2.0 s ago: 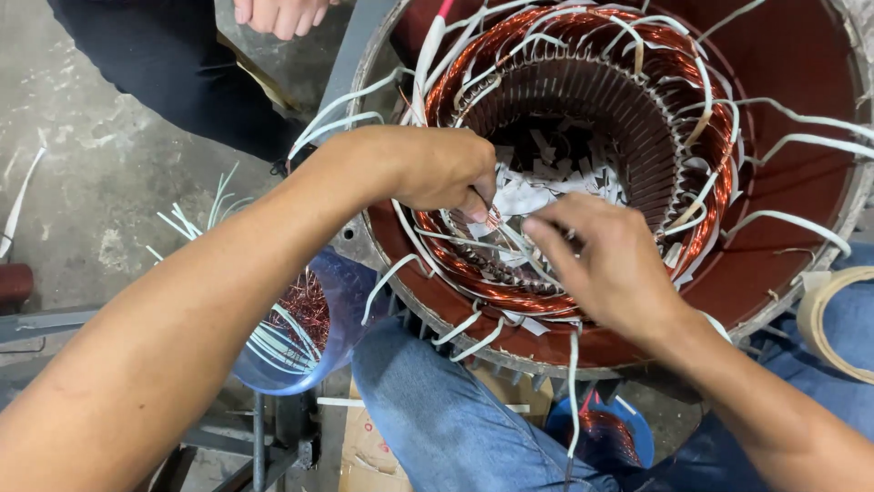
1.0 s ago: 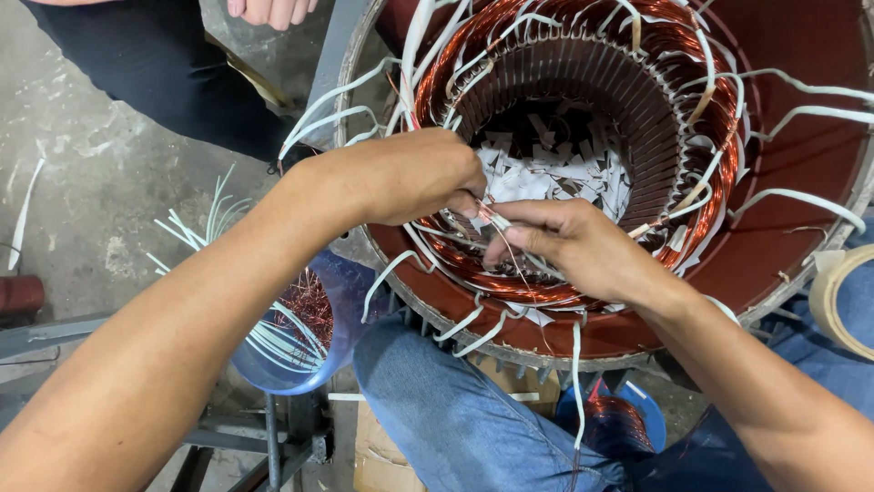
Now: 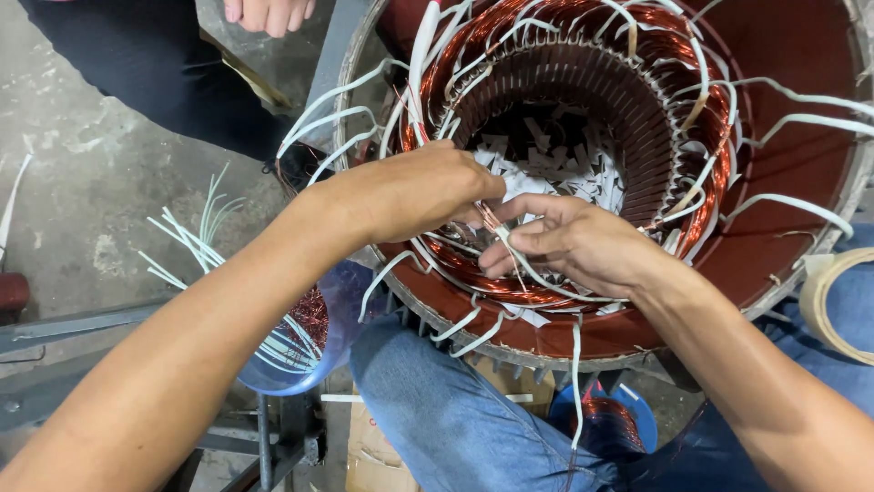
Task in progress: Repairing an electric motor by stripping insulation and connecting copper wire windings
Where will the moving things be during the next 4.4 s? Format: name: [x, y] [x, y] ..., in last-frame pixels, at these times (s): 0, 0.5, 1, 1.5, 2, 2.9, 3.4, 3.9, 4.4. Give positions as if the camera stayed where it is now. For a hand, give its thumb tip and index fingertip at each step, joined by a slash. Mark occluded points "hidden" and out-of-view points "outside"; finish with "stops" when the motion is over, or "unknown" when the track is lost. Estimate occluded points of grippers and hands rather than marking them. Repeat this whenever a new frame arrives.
left hand: [480, 230]/[497, 215] [487, 235]/[482, 221] [491, 238]/[487, 227] [490, 238]/[485, 233] [492, 225]/[480, 223] [484, 227]/[486, 224] [490, 237]/[478, 235] [488, 218]/[495, 214] [485, 202]/[484, 203]
right hand: [516, 244]/[484, 228] [511, 238]/[487, 229] [503, 223]/[491, 246] [510, 225]/[495, 244] [506, 223]/[491, 241] [498, 229]/[500, 263] [502, 235]/[498, 267] [513, 221]/[498, 241] [522, 256]/[521, 241]

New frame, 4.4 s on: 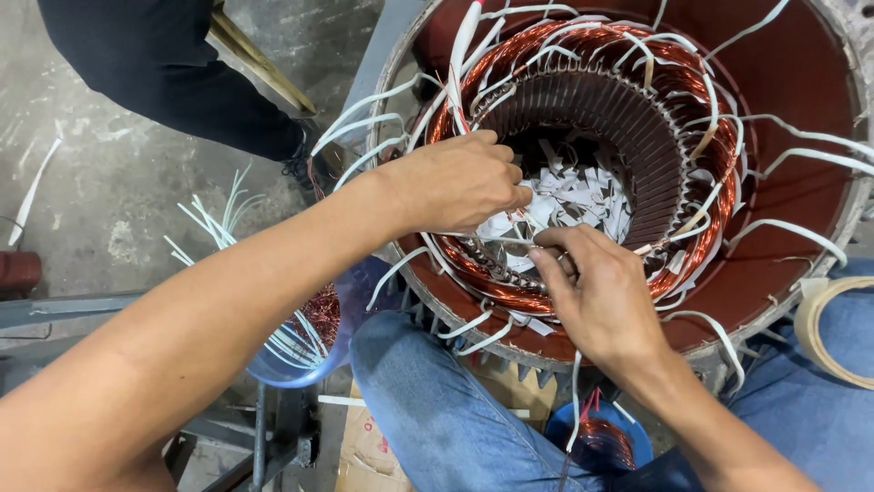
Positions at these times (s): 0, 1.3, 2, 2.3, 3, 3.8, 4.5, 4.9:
bundle of white-sleeved copper wire leads: [518, 219] [528, 203] [527, 214] [539, 227] [505, 209] [513, 198] [507, 216] [505, 221]
left hand: [505, 205]/[503, 206] [514, 199]/[512, 207] [507, 198]/[490, 201] [571, 200]/[564, 207] [475, 205]/[472, 203] [513, 196]/[497, 200] [511, 207]/[480, 226] [501, 218]/[486, 226]
right hand: [535, 257]/[535, 243] [554, 248]/[551, 218] [563, 188]/[519, 177] [495, 227]/[472, 232] [504, 163]/[496, 166] [485, 251]/[492, 220] [490, 270]/[495, 245] [509, 219]/[489, 217]

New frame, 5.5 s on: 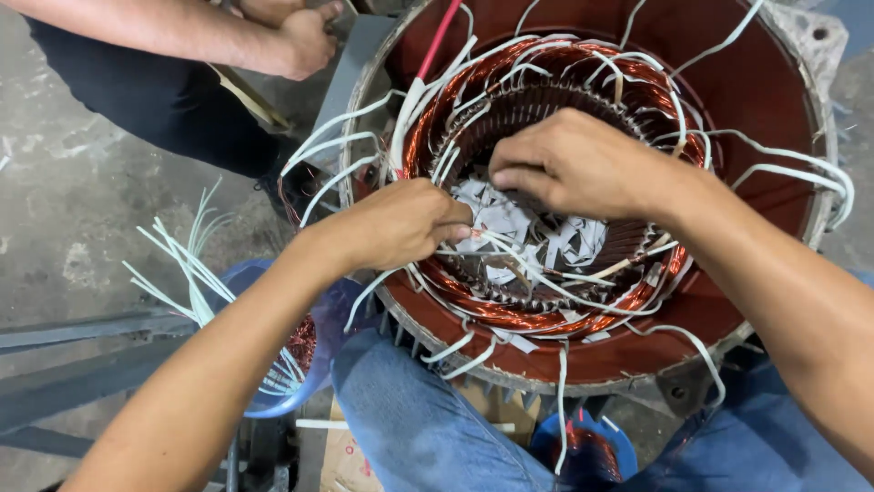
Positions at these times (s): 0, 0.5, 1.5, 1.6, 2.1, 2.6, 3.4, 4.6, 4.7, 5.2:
bundle of white-sleeved copper wire leads: [478, 232] [479, 246] [487, 234] [491, 231] [486, 240] [482, 227] [488, 227] [494, 234] [494, 235] [497, 224]
left hand: [470, 226]/[460, 238] [471, 245]/[463, 250] [482, 227]/[480, 228] [481, 224]/[477, 228] [483, 235]/[474, 242] [471, 221]/[466, 231] [482, 226]/[464, 233] [475, 238]/[482, 229] [473, 237]/[484, 228] [481, 224]/[491, 219]
right hand: [498, 186]/[483, 184] [473, 319]/[469, 324] [467, 262]/[479, 236] [470, 250]/[473, 243] [502, 200]/[478, 199] [498, 211]/[491, 215] [480, 275]/[475, 242] [512, 237]/[496, 242] [503, 252]/[493, 262] [533, 215]/[516, 208]

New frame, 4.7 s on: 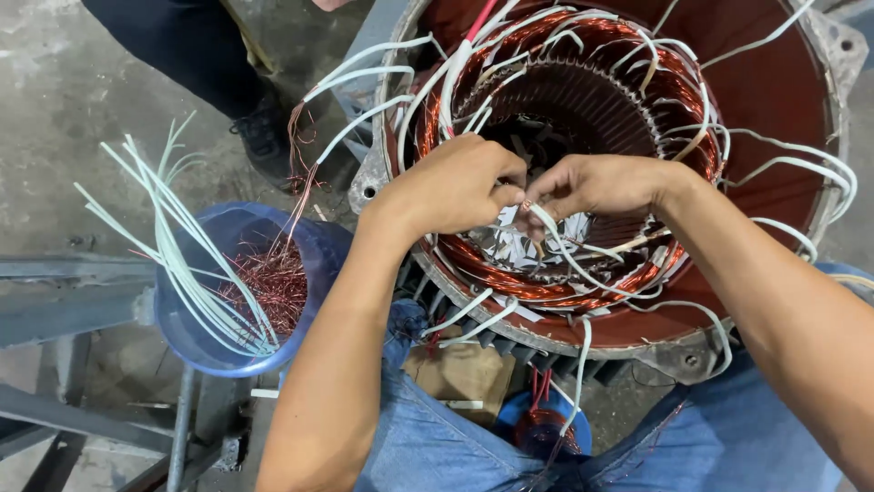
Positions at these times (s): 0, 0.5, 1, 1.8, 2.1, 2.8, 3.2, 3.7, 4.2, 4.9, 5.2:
left hand: [514, 203]/[519, 197] [519, 191]/[525, 189] [523, 196]/[521, 199] [510, 143]/[531, 143] [517, 198]/[524, 172] [522, 193]/[535, 168] [511, 214]/[517, 181] [509, 200]/[517, 182] [520, 206]/[516, 205] [517, 193]/[510, 192] [525, 191]/[526, 192]
right hand: [533, 224]/[520, 234] [569, 189]/[549, 182] [520, 252]/[513, 239] [509, 227]/[506, 206] [502, 235]/[506, 219] [526, 209]/[530, 199] [542, 219]/[508, 207] [546, 185]/[543, 200] [539, 245]/[528, 241] [499, 212]/[511, 203] [514, 201]/[528, 204]

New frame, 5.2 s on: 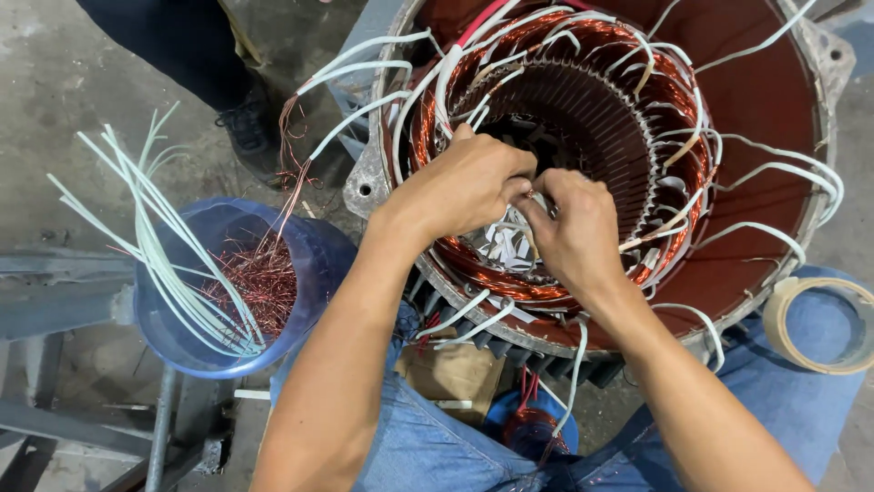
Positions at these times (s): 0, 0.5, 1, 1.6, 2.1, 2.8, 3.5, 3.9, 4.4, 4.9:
bundle of white-sleeved copper wire leads: [533, 193] [517, 192] [518, 200] [525, 202] [535, 201] [529, 205] [529, 210] [534, 208] [535, 198] [533, 207]
left hand: [527, 191]/[527, 192] [529, 216]/[527, 201] [525, 219]/[515, 213] [522, 198]/[517, 215] [525, 196]/[519, 207] [522, 200]/[533, 167] [522, 204]/[536, 168] [525, 212]/[540, 189] [524, 199]/[535, 174] [527, 205]/[540, 169]
right hand: [514, 201]/[527, 204] [542, 199]/[516, 197] [537, 205]/[513, 206] [567, 208]/[561, 239] [543, 205]/[552, 187] [539, 211]/[533, 205] [522, 220]/[532, 194] [543, 203]/[518, 206] [537, 204]/[537, 197] [524, 217]/[532, 207]

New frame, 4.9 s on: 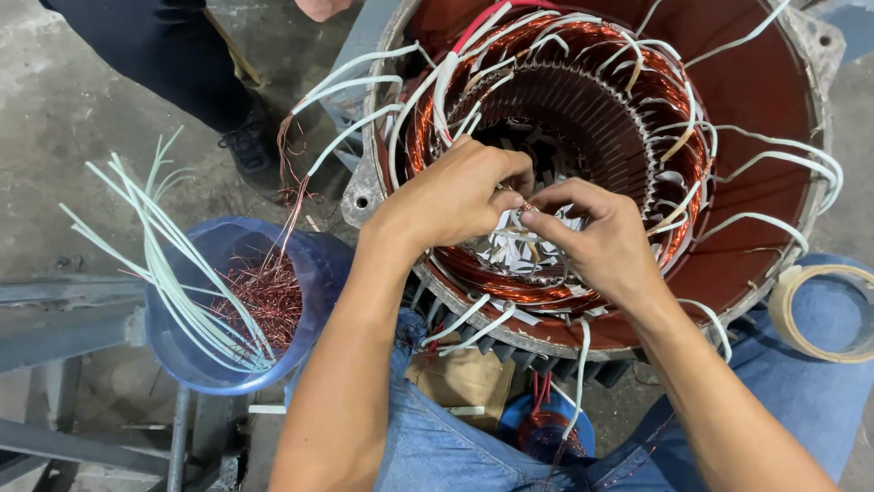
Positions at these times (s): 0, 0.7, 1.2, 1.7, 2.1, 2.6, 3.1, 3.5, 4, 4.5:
bundle of white-sleeved copper wire leads: [527, 208] [513, 210] [520, 207] [531, 211] [525, 217] [523, 218] [533, 203] [521, 212] [505, 222] [505, 222]
pliers with black and orange handles: hidden outside [711, 431] [655, 366] [555, 269] [552, 257] [531, 251] [550, 264] [628, 228] [565, 187]
left hand: [520, 206]/[532, 170] [497, 205]/[514, 213] [513, 208]/[526, 200] [528, 209]/[516, 228] [528, 207]/[503, 218] [524, 210]/[499, 219] [506, 197]/[511, 208] [521, 208]/[510, 215] [504, 223]/[484, 230] [489, 213]/[490, 226]
right hand: [519, 218]/[526, 208] [619, 322]/[612, 261] unknown

